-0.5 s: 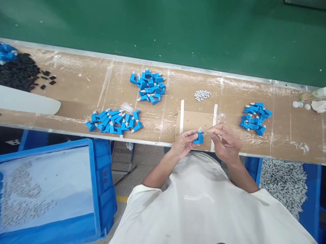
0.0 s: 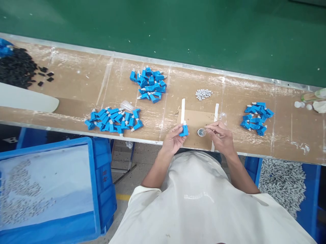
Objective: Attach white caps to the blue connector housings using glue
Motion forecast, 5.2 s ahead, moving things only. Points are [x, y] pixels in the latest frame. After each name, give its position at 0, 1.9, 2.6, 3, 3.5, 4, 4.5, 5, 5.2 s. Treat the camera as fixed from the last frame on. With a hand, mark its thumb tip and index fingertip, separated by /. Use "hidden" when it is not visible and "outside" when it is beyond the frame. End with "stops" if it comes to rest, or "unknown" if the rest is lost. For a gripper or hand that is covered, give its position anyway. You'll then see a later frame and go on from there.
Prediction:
blue connector housing with white tip: [184, 131] [185, 131] [198, 137] [197, 138] [196, 137] [196, 136] [201, 143] [201, 143] [200, 140]
thin glue applicator stick: [211, 126] hidden [212, 130] [212, 132] [209, 135] [207, 133] [213, 131] stops
left hand: [184, 127]/[184, 124] [186, 130]/[188, 124] [198, 134]/[198, 129] [198, 130]/[196, 136] [197, 131]/[195, 135] [197, 131]/[196, 133] [202, 139]/[201, 136] [205, 140]/[201, 141] [204, 138]/[200, 139]

